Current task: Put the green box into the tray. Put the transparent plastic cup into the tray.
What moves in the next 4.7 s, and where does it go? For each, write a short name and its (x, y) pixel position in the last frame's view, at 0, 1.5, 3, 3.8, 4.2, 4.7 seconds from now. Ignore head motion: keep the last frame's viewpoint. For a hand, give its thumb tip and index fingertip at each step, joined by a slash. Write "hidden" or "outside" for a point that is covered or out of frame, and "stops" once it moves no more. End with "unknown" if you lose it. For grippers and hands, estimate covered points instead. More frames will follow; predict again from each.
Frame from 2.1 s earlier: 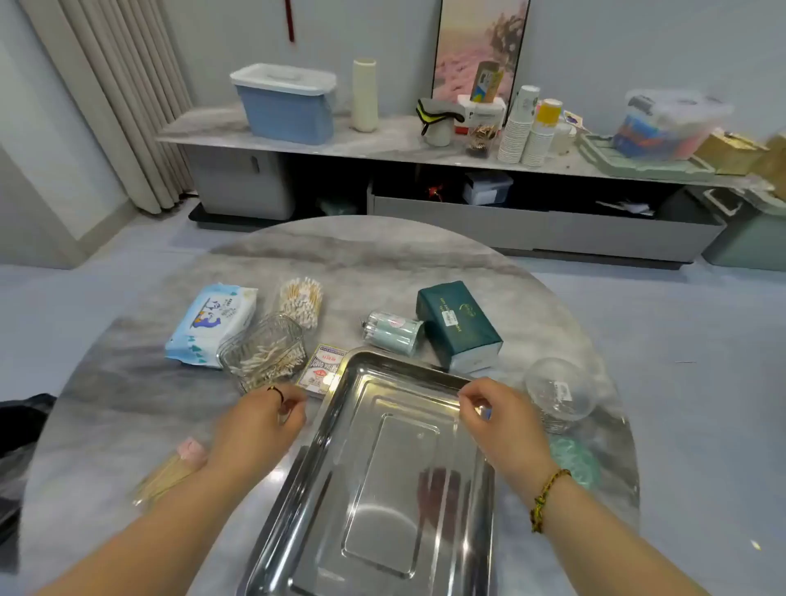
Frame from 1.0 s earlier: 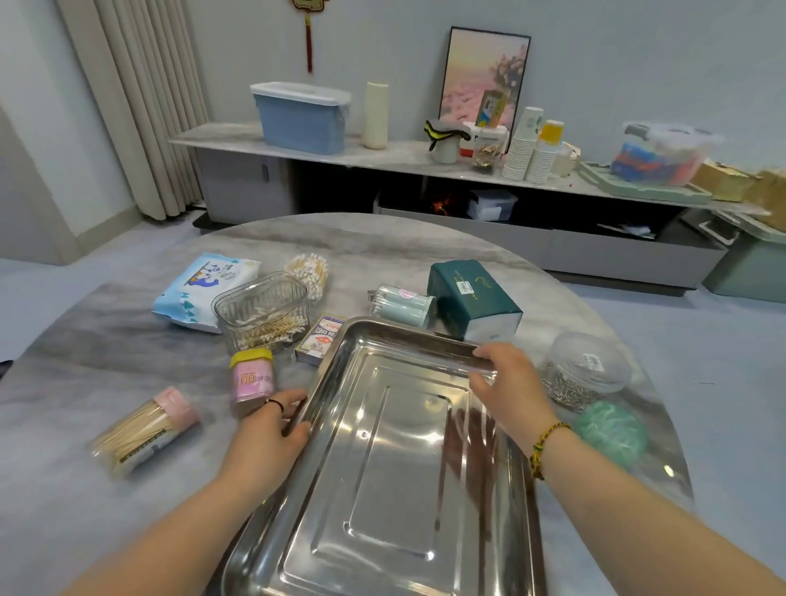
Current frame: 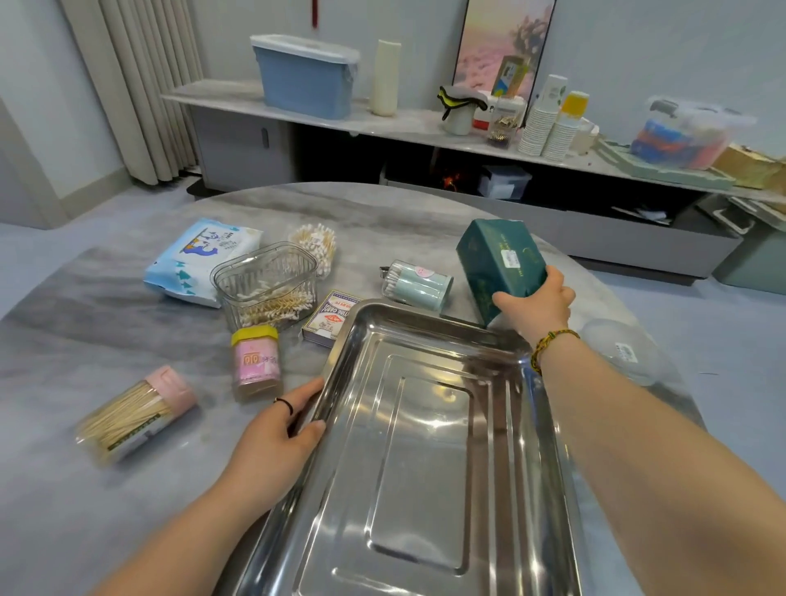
dark green tissue box: (501, 268) (410, 344) (415, 337) stops
round clear plastic cup with lid: (618, 353) (618, 353) (601, 356) (545, 333) (387, 431) (366, 425)
left hand: (320, 415)/(327, 367) (312, 432)/(317, 372) (409, 417)/(401, 375) (308, 424)/(310, 376) (289, 423)/(298, 388) (293, 421)/(301, 388)
right hand: (495, 294)/(540, 265) (414, 368)/(427, 284) (582, 362)/(617, 312) (523, 365)/(565, 269) (366, 478)/(380, 363) (349, 453)/(360, 367)

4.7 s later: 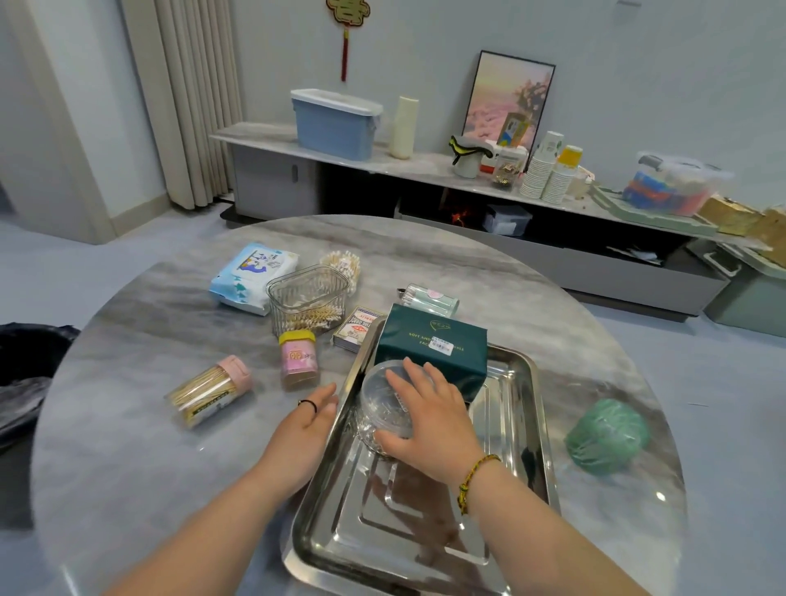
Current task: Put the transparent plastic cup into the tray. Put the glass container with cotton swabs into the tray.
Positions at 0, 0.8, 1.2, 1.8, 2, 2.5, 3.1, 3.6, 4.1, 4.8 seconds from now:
round clear plastic cup with lid: (387, 406) (400, 397) stops
ribbed glass container with cotton swabs: (308, 301) (308, 301) (312, 297) (312, 280) (346, 274) (477, 368) (472, 436) (465, 437) stops
left hand: (333, 397)/(336, 376) (294, 328)/(264, 287) (311, 320)/(270, 265) (319, 295)/(275, 254) (356, 294)/(309, 240) (500, 429)/(451, 337) (481, 476)/(448, 389) (461, 459)/(426, 380) (439, 442)/(421, 384) (259, 314)/(219, 282)
right hand: (374, 425)/(383, 362) (431, 339)/(429, 315) (429, 340)/(428, 316) (429, 339)/(429, 314) (433, 303)/(436, 283) (474, 344)/(488, 322) (482, 419)/(498, 394) (481, 406)/(498, 384) (481, 398)/(505, 376) (401, 309)/(402, 290)

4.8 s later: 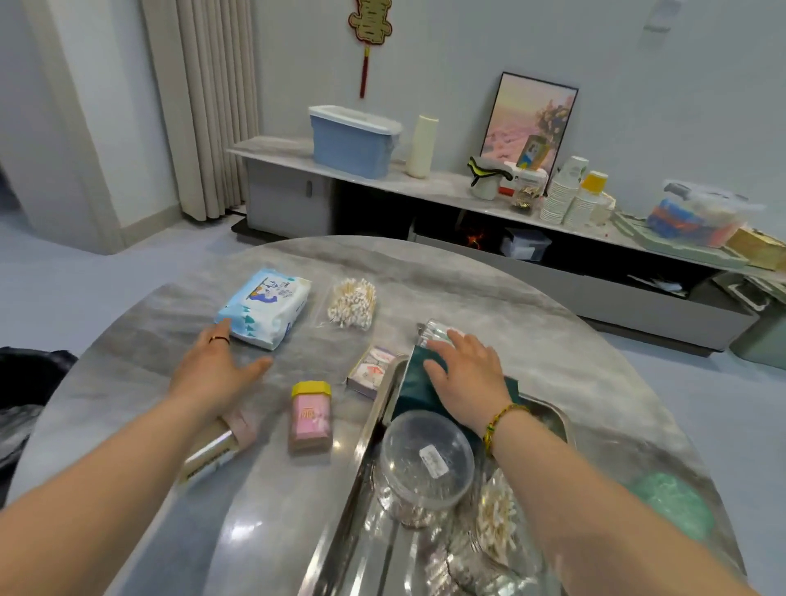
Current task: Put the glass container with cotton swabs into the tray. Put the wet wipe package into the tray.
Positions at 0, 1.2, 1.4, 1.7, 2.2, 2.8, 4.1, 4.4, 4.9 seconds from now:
blue and white wet wipe package: (264, 307) (259, 306) (276, 277) (394, 279) (475, 342) (473, 370) stops
left hand: (269, 355)/(227, 316) (256, 330)/(232, 316) (261, 303)/(224, 264) (358, 317)/(340, 242) (417, 355)/(429, 291) (445, 329)/(438, 305) (440, 359)/(408, 313) (441, 347)/(414, 310) (436, 343)/(403, 317)
right hand: (426, 357)/(426, 332) (421, 362)/(423, 337) (416, 344)/(427, 325) (479, 257)/(451, 268) (515, 336)/(517, 331) (507, 381)/(501, 370) (466, 374)/(477, 363) (465, 369)/(479, 357) (463, 348)/(470, 334)

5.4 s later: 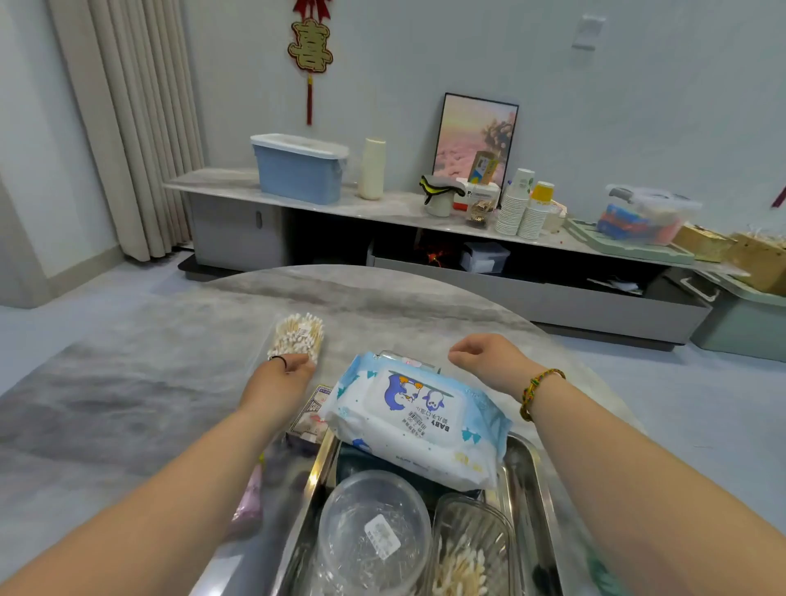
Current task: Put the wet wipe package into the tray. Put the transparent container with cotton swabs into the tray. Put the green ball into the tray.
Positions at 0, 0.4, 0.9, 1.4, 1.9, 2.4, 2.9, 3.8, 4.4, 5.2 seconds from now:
clear and pale green cotton swab container: (408, 361) (408, 361) (406, 362) (426, 345) (482, 336) (450, 531) outside outside outside outside
plastic bag of cotton swabs: (296, 337) (299, 339) (295, 341) (288, 335) (285, 366) (217, 511) outside outside stops
green ball of twine: (645, 562) (645, 562) (645, 562) (645, 562) (645, 562) (645, 562) (645, 562) (645, 562) (645, 562) (639, 548)
left hand: (309, 359)/(306, 350) (299, 336)/(262, 321) (307, 367)/(273, 362) (288, 356)/(279, 352) (285, 394)/(270, 378) outside/(168, 549) outside/(174, 547) outside/(328, 531) outside/(356, 522) outside/(494, 581)
right hand: (445, 351)/(444, 353) (402, 368)/(414, 337) (405, 382)/(413, 374) (420, 367)/(434, 356) (466, 346)/(474, 336) (419, 540)/(460, 487) outside outside/(384, 588) outside (606, 571)/(706, 520)

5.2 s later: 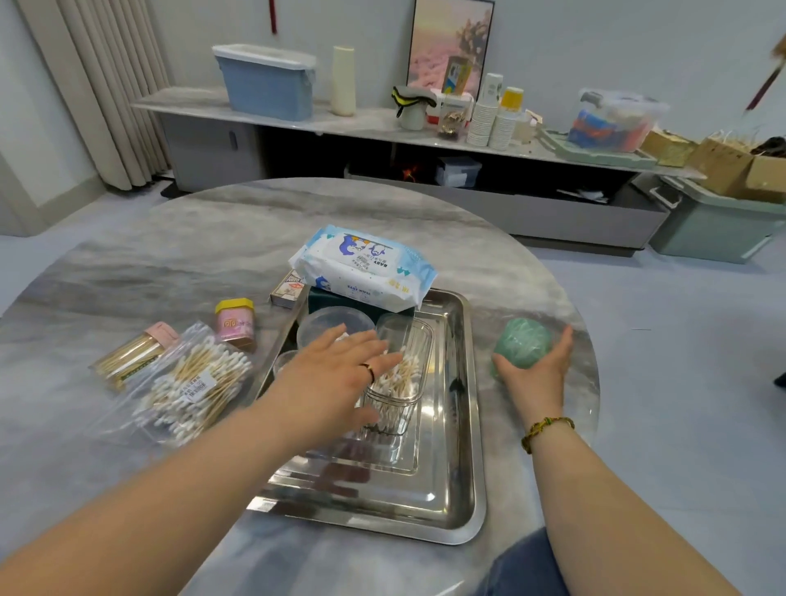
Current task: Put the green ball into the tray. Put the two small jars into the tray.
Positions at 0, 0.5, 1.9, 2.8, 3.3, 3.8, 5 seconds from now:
green ball of twine: (522, 345) (515, 344) (278, 442) stops
toothpick jar with pink lid: (135, 354) (135, 354) (135, 354) (134, 348) (134, 344) (87, 318) (188, 406)
pink jar with yellow lid: (235, 322) (235, 322) (235, 322) (235, 322) (227, 325) (235, 316) (390, 362)
left hand: (388, 409)/(406, 345) (371, 444)/(381, 390) (242, 400)/(252, 376) (148, 336)/(163, 331) (143, 350)/(120, 322) (104, 321)/(65, 305) (243, 452)/(208, 365)
right hand: (493, 355)/(566, 321) (489, 351)/(533, 326) (266, 474)/(290, 398) (302, 340)/(282, 329) (200, 297)/(216, 279) (214, 318)/(242, 299) (355, 383)/(384, 315)

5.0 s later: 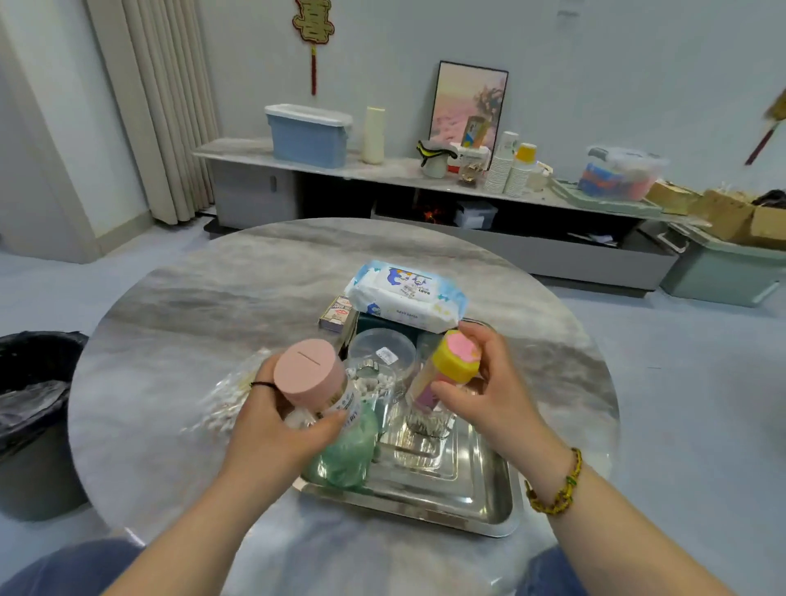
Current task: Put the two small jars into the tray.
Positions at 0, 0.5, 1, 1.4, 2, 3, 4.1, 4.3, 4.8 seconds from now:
plastic bag of cotton swabs: (231, 399) (231, 399) (231, 399) (231, 399) (231, 399) (231, 399) (255, 399) (252, 402) (238, 395)
green ball of twine: (345, 452) (345, 452) (345, 452) (345, 452) (351, 437) (369, 439) (349, 437) stops
toothpick jar with pink lid: (319, 387) (426, 426) (430, 429) (418, 415) stops
pink jar with yellow lid: (445, 372) (481, 436) (471, 451) (460, 462) (426, 467) (418, 460) stops
left hand: (354, 426)/(320, 362) (441, 448)/(427, 396) (439, 445)/(424, 376) (421, 441)/(418, 384) (367, 469)/(337, 390) (381, 465)/(355, 387) (218, 395)/(205, 384) (232, 404)/(206, 389) (238, 402)/(215, 403)
right hand: (420, 386)/(448, 330) (467, 440)/(482, 384) (459, 454)/(471, 392) (441, 466)/(461, 405) (394, 474)/(432, 425) (415, 473)/(414, 434) (347, 390)/(319, 370) (283, 386)/(270, 355) (250, 386)/(266, 360)

